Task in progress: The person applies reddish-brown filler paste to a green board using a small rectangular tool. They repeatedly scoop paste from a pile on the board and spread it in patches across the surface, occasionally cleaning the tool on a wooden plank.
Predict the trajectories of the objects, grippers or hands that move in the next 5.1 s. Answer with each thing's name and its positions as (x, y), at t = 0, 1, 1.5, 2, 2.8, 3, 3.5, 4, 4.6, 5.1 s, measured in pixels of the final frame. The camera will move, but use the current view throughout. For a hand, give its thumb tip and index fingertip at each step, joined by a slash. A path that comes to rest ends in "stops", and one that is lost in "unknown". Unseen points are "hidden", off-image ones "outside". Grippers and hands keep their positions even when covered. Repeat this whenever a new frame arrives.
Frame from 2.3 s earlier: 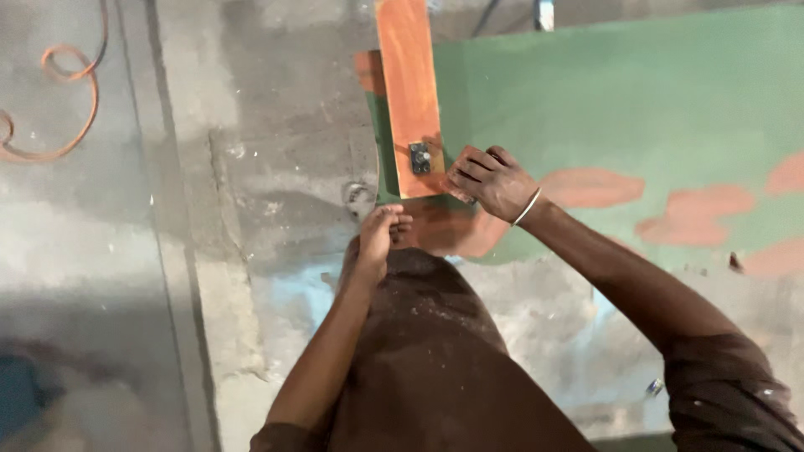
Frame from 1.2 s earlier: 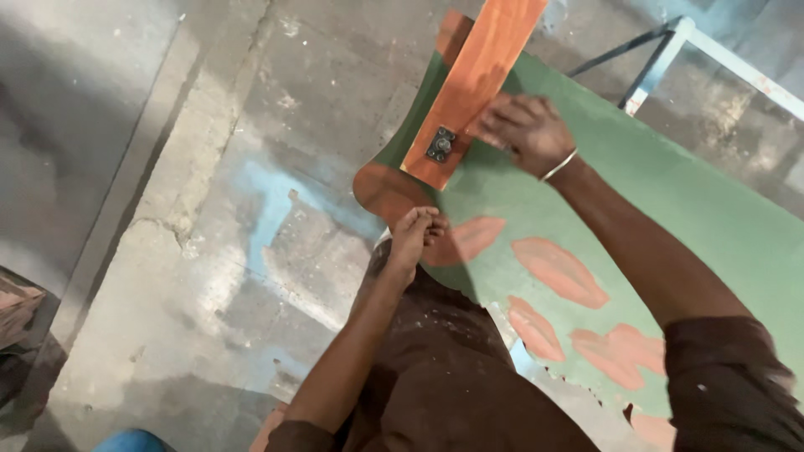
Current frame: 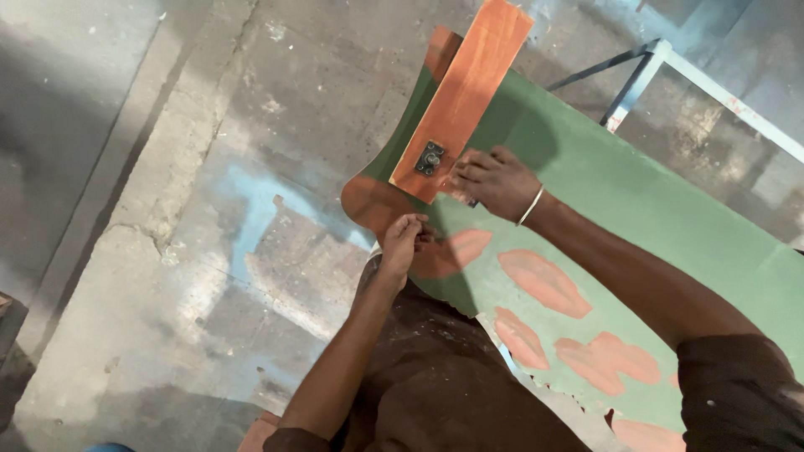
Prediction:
small rectangular paste-covered scraper: (459, 183) (480, 93) (494, 76) (653, 255) outside outside outside outside (604, 271) (456, 155)
left hand: (415, 219)/(425, 220) (417, 234)/(426, 234) (432, 222)/(441, 223) (548, 250)/(551, 253) outside outside outside outside (529, 274)/(534, 262) (406, 203)/(411, 200)
right hand: (473, 190)/(454, 175) (497, 119)/(477, 99) (481, 90)/(484, 83) (657, 267)/(654, 259) outside outside outside outside (619, 276)/(617, 268) (452, 162)/(452, 167)

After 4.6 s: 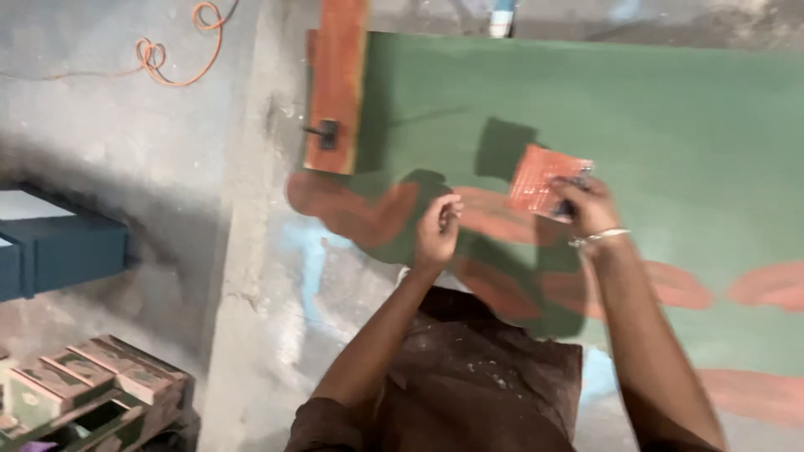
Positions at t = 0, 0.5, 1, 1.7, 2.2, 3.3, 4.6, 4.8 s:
small rectangular paste-covered scraper: (548, 182) (368, 129) (377, 125) (374, 145) (377, 107) (372, 86) (373, 33) (379, 7)
left hand: (455, 211)/(457, 197) (320, 183)/(327, 179) (292, 126)/(299, 122) (337, 74)/(345, 80) (349, 50)/(358, 55) (388, 22)/(395, 31) (413, 4)/(419, 15) outside/(422, 5)
right hand: (565, 181)/(564, 174) (363, 136)/(371, 141) (382, 129)/(386, 137) (372, 151)/(378, 159) (372, 118)/(381, 119) (369, 97)/(377, 100) (369, 38)/(376, 46) (375, 13)/(379, 19)

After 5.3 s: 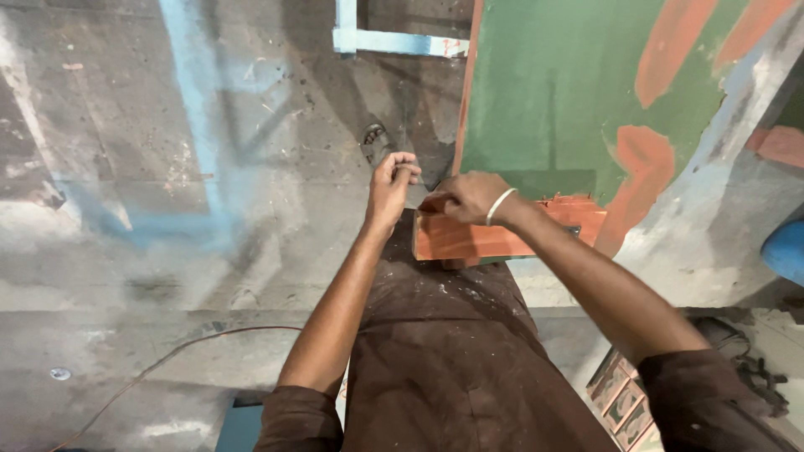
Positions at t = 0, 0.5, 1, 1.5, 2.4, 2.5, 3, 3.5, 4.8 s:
small rectangular paste-covered scraper: (437, 203) (513, 200) (499, 204) (467, 213) (537, 198) (517, 206) (571, 206) (624, 225) (591, 219)
left hand: (407, 165)/(413, 158) (407, 163)/(413, 155) (428, 164)/(434, 156) (421, 165)/(427, 157) (466, 165)/(471, 156) (471, 167)/(476, 158) (508, 183)/(512, 174) (577, 197)/(579, 190) (642, 219)/(638, 208)
right hand: (453, 204)/(448, 199) (518, 204)/(509, 194) (517, 208)/(515, 200) (481, 218)/(472, 205) (556, 204)/(548, 194) (539, 208)/(533, 200) (579, 211)/(574, 197) (633, 232)/(628, 223) (596, 226)/(591, 230)

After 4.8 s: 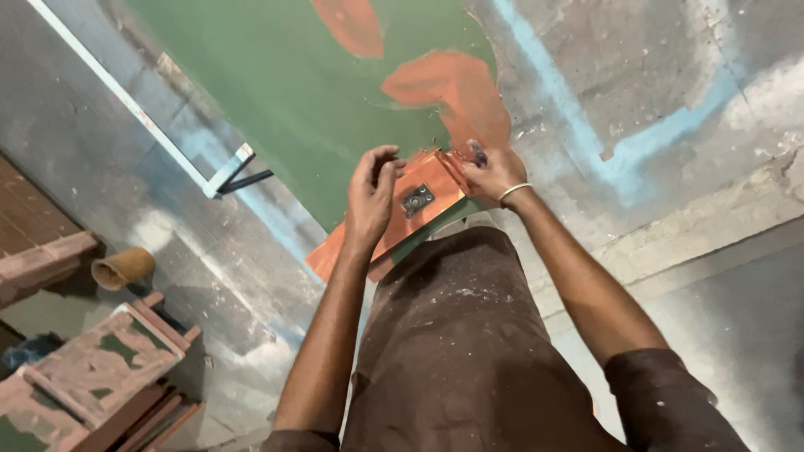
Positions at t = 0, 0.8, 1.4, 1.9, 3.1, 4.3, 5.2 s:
small rectangular paste-covered scraper: (460, 166) (459, 219) (461, 225) (450, 234) (411, 244) (393, 265) (346, 291)
left hand: (390, 165)/(394, 154) (381, 246)/(389, 243) (392, 260)/(397, 258) (379, 272)/(386, 269) (355, 269)/(363, 267) (335, 274)/(343, 272) (326, 275)/(334, 273)
right hand: (466, 169)/(478, 173) (458, 219)/(458, 231) (462, 225)/(456, 230) (452, 234)/(447, 239) (410, 241)/(407, 249) (393, 270)/(389, 278) (345, 295)/(353, 290)

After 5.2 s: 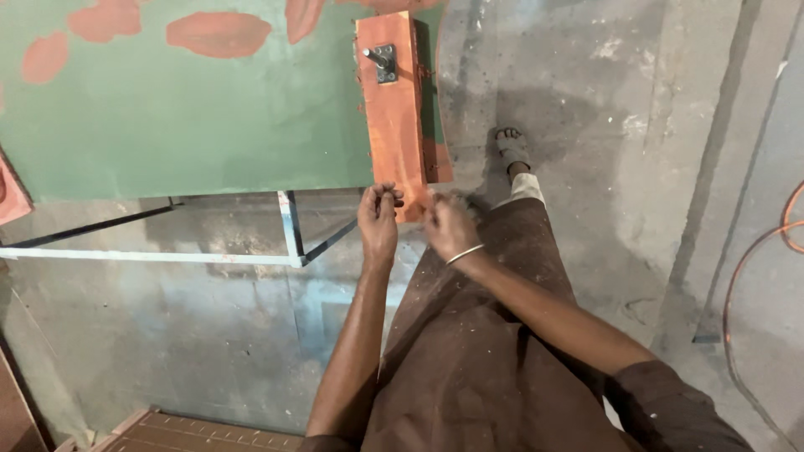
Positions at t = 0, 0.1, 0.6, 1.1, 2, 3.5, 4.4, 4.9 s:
small rectangular paste-covered scraper: (431, 203) (453, 194) (454, 190) (441, 201) (412, 144) (445, 294) (472, 296) (463, 256)
left hand: (387, 192)/(394, 185) (387, 192)/(394, 186) (397, 192)/(403, 186) (396, 195)/(403, 189) (402, 161)/(404, 153) (427, 289)/(453, 263) (446, 278)/(466, 259) (439, 249)/(452, 229)
right hand: (432, 206)/(437, 198) (445, 197)/(453, 199) (453, 190)/(457, 203) (448, 199)/(451, 203) (459, 57)/(429, 12) (528, 301)/(468, 307) (521, 285)/(467, 273) (526, 274)/(475, 268)

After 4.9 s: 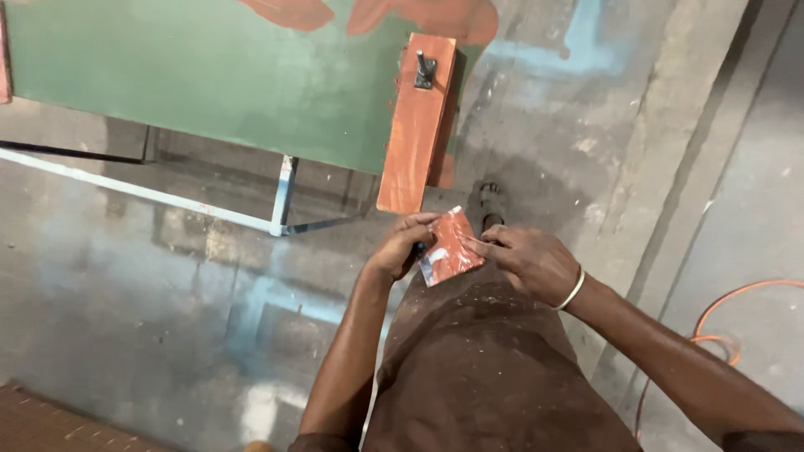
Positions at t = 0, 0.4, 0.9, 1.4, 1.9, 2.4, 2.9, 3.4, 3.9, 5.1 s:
small rectangular paste-covered scraper: (448, 246) (411, 206) (407, 214) (426, 239) (443, 192) (440, 159) (450, 153) (439, 166) (413, 227) (380, 249)
left hand: (430, 233)/(445, 220) (394, 206)/(405, 187) (392, 210)/(405, 188) (407, 227)/(424, 209) (427, 178)/(446, 166) (425, 151)/(444, 136) (433, 146)/(451, 132) (420, 157)/(438, 146) (399, 217)/(418, 204) (367, 241)/(387, 228)
right hand: (507, 260)/(467, 241) (454, 207)/(450, 157) (447, 208)/(449, 160) (460, 227)/(446, 183) (503, 181)/(478, 122) (456, 96)/(462, 67) (466, 76)/(468, 50) (460, 83)/(466, 57) (462, 213)/(446, 180) (406, 248)/(415, 245)

